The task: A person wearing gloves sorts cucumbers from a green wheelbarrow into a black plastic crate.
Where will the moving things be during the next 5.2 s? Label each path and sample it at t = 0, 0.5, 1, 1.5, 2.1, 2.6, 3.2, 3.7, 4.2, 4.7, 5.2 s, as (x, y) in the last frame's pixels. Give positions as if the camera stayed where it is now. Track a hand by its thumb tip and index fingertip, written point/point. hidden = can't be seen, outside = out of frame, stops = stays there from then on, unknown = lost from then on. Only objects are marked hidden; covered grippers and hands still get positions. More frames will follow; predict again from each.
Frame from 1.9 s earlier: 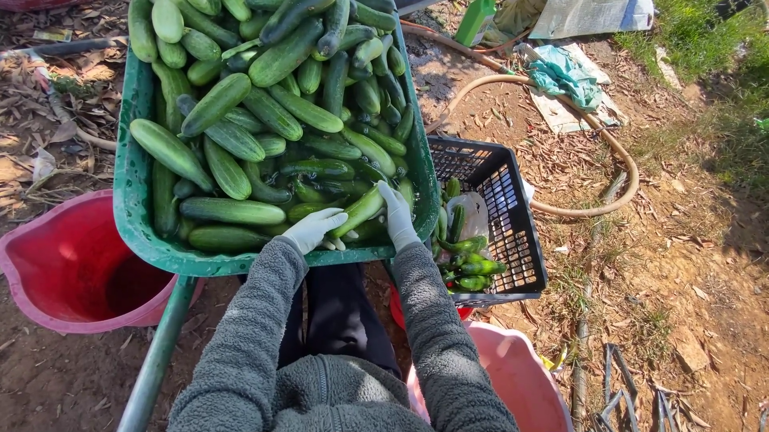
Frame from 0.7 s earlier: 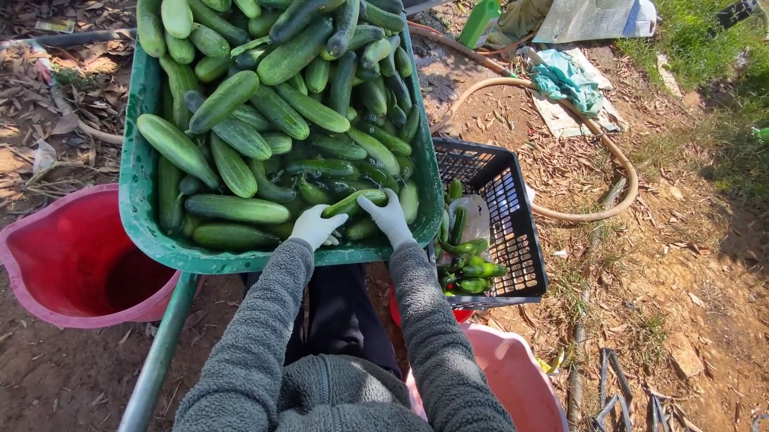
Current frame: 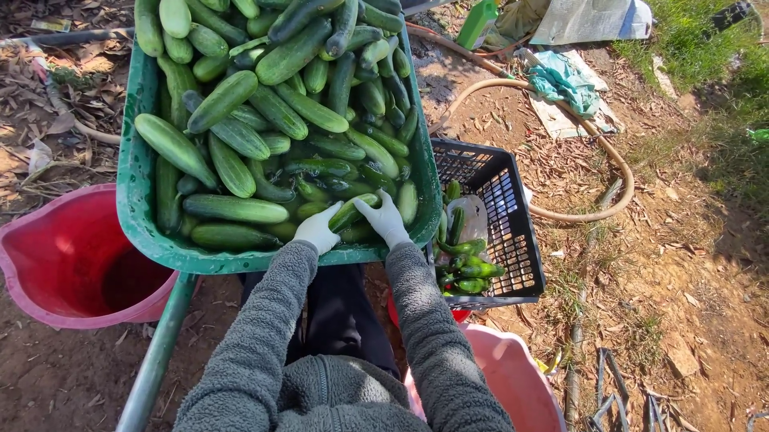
long green cucumber: (352, 211) (349, 206) (351, 207) (354, 196) (422, 192) (445, 235) (430, 249) hidden hidden hidden hidden
slender green cucumber: (357, 232) (357, 232) (357, 232) (357, 232) (357, 232) (368, 228) (353, 230) (353, 219) (346, 222) stops
left hand: (341, 236)/(340, 204) (343, 219)/(344, 203) (348, 230)/(329, 208) (347, 217)/(340, 198) (357, 217)/(358, 201) (353, 228)/(352, 215) (350, 236)/(343, 223) (338, 207)/(329, 215) (332, 211)/(324, 215) (336, 208)/(331, 211) (341, 218)/(334, 212)
right hand: (353, 201)/(378, 191) (356, 199)/(373, 191) (361, 205)/(376, 197) (378, 190)/(385, 187) (404, 193)/(412, 188) (430, 254)/(443, 249) (427, 253)/(439, 249) (430, 203)/(435, 191) (359, 230)/(368, 210) (351, 230)/(361, 213) (360, 210)/(366, 215)

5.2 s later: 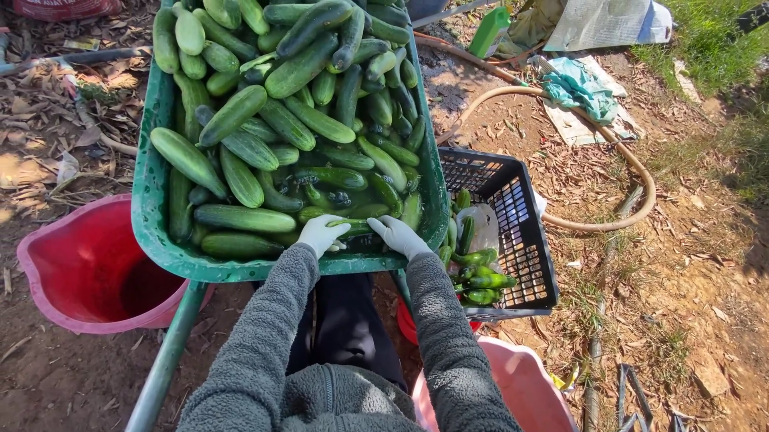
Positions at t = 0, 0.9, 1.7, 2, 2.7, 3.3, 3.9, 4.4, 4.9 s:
slender green cucumber: (351, 227) (357, 235) (352, 233) (357, 237) (503, 278) (459, 274) stops
short green cucumber: (317, 214) (317, 214) (317, 214) (317, 214) (335, 207) (337, 205) (345, 214) stops
left hand: (349, 226)/(343, 221) (355, 225)/(344, 223) (343, 214)/(337, 219) (355, 224)/(344, 221) (337, 211)/(330, 194) (344, 227)/(327, 212) (346, 222)/(341, 210) (342, 201)/(339, 207) (342, 208)/(339, 205)
right hand: (368, 218)/(374, 223) (367, 218)/(371, 224) (361, 237)/(365, 226) (365, 230)/(366, 224) (481, 267)/(493, 269) (461, 262)/(476, 254) (352, 221)/(355, 193) (360, 223)/(350, 205) (352, 226)/(359, 211)

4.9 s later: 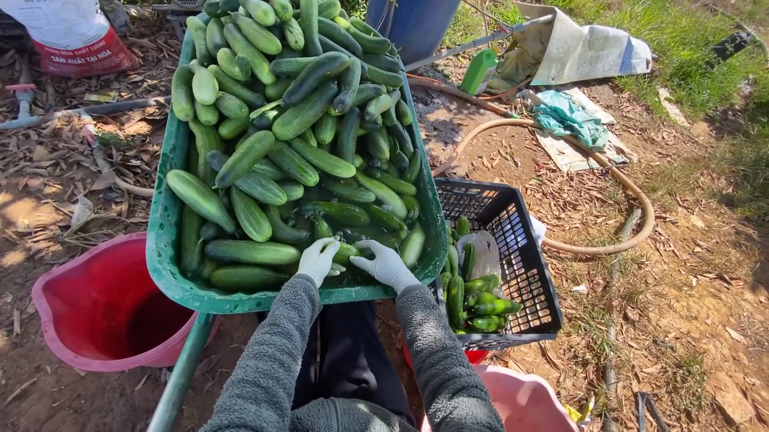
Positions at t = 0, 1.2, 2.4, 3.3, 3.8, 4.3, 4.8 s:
short green cucumber: (344, 253) (343, 260) (337, 258) (361, 245) (482, 283) (453, 284) hidden
left hand: (342, 243)/(339, 240) (346, 250)/(332, 246) (331, 248)/(329, 243) (337, 246)/(333, 244) (335, 244)/(331, 243) (332, 242)/(327, 242) (328, 244)/(323, 239)
right hand: (352, 259)/(358, 245) (357, 255)/(356, 264) (355, 276)/(352, 264) (382, 252)/(380, 244) (483, 293)/(489, 295) (444, 296)/(448, 294) (439, 232)/(440, 224)

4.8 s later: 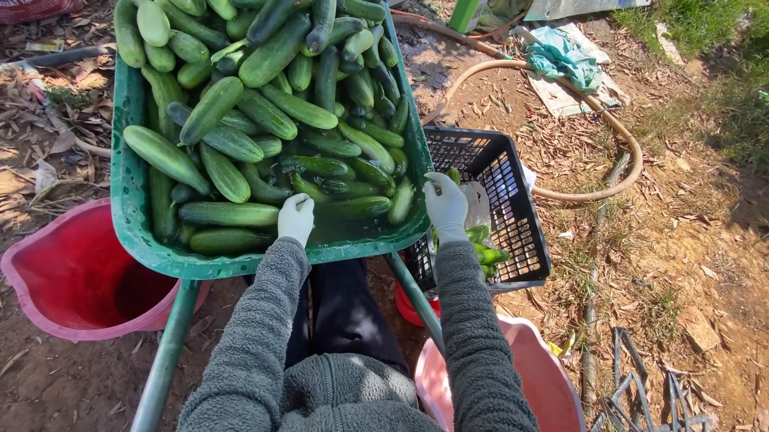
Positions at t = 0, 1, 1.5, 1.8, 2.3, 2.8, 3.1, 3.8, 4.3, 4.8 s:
dark green cucumber: (353, 208) (349, 206) (336, 209) (332, 213) (333, 210) (333, 217) stops
left hand: (312, 200)/(307, 196) (320, 192)/(312, 191) (337, 216)/(328, 202) (339, 222)/(327, 207) (332, 228)/(334, 202) (327, 208)/(328, 211) (323, 205)/(327, 211) (319, 230)/(330, 206) (329, 210)/(330, 205) (331, 221)/(334, 210)
right hand: (428, 184)/(429, 175) (366, 214)/(367, 195) (355, 200)/(356, 196) (348, 201)/(350, 201) (349, 206)/(345, 193) (354, 206)/(345, 189) (351, 212)/(345, 188) (343, 217)/(340, 199) (339, 227)/(339, 204) (338, 230)/(340, 205)

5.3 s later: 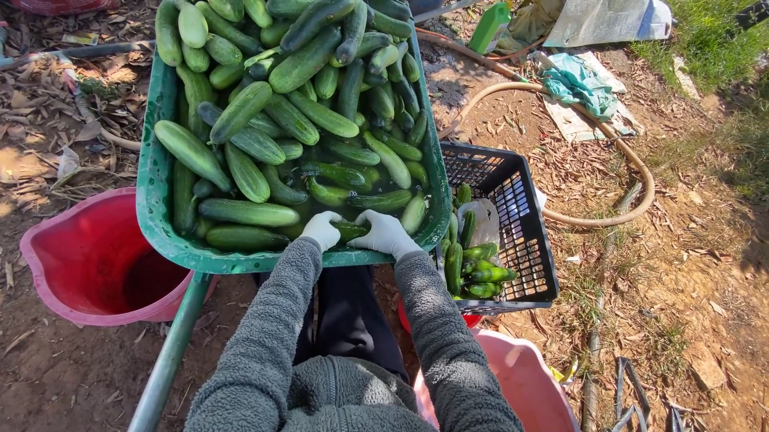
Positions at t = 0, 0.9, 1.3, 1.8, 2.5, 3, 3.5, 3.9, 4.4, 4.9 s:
dark green cucumber: (350, 229) (350, 219) (348, 224) (351, 219) (473, 249) (454, 259) hidden hidden hidden hidden
small light green cucumber: hidden (417, 171) (417, 171) (417, 171) (417, 171) (417, 171) (417, 171) (414, 169) (412, 167) (388, 191)
left hand: (336, 235)/(340, 222) (347, 218)/(345, 207) (331, 230)/(340, 213) (346, 220)/(338, 208) (343, 213)/(342, 209) (344, 213)/(344, 208) (345, 212)/(343, 207) (345, 211)/(342, 207) (344, 210)/(342, 206) (342, 198)/(339, 200)
right hand: (349, 244)/(357, 223) (361, 211)/(356, 205) (354, 230)/(359, 215) (356, 229)/(363, 212) (469, 254)/(480, 254) (443, 266)/(462, 258) (444, 189)/(442, 181) (418, 176)/(419, 153) (418, 161)/(417, 154) (395, 193)/(394, 188)

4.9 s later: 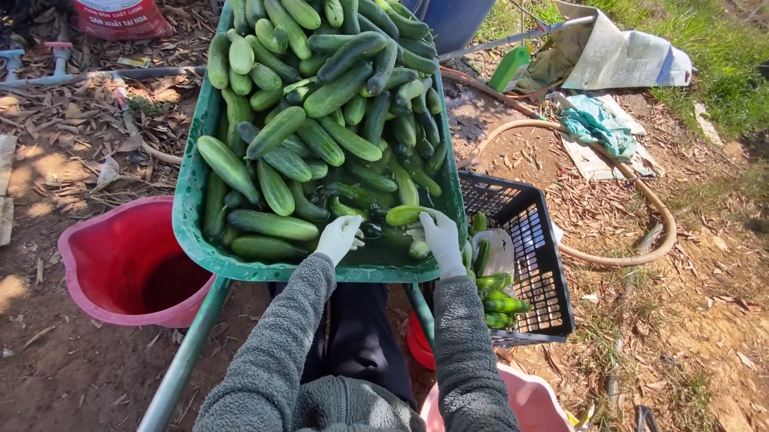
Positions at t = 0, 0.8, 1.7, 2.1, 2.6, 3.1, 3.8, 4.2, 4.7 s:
small light green cucumber: (406, 215) (361, 255) (357, 244) (354, 236) (353, 243) (354, 242) (356, 243) stops
left hand: (362, 219)/(358, 220) (361, 244)/(364, 241) (364, 243)/(354, 239) (363, 244)/(357, 231) (361, 239)/(353, 233) (352, 229)/(361, 228) (365, 229)/(359, 232) (353, 227)/(345, 234) (365, 251)/(358, 240)
right hand: (413, 217)/(412, 212) (366, 243)/(373, 247) (366, 246)/(365, 237) (377, 223)/(374, 240) (372, 234)/(381, 237) (373, 237)/(373, 232) (366, 241)/(370, 239) (367, 242)/(369, 233) (368, 236)/(380, 242)

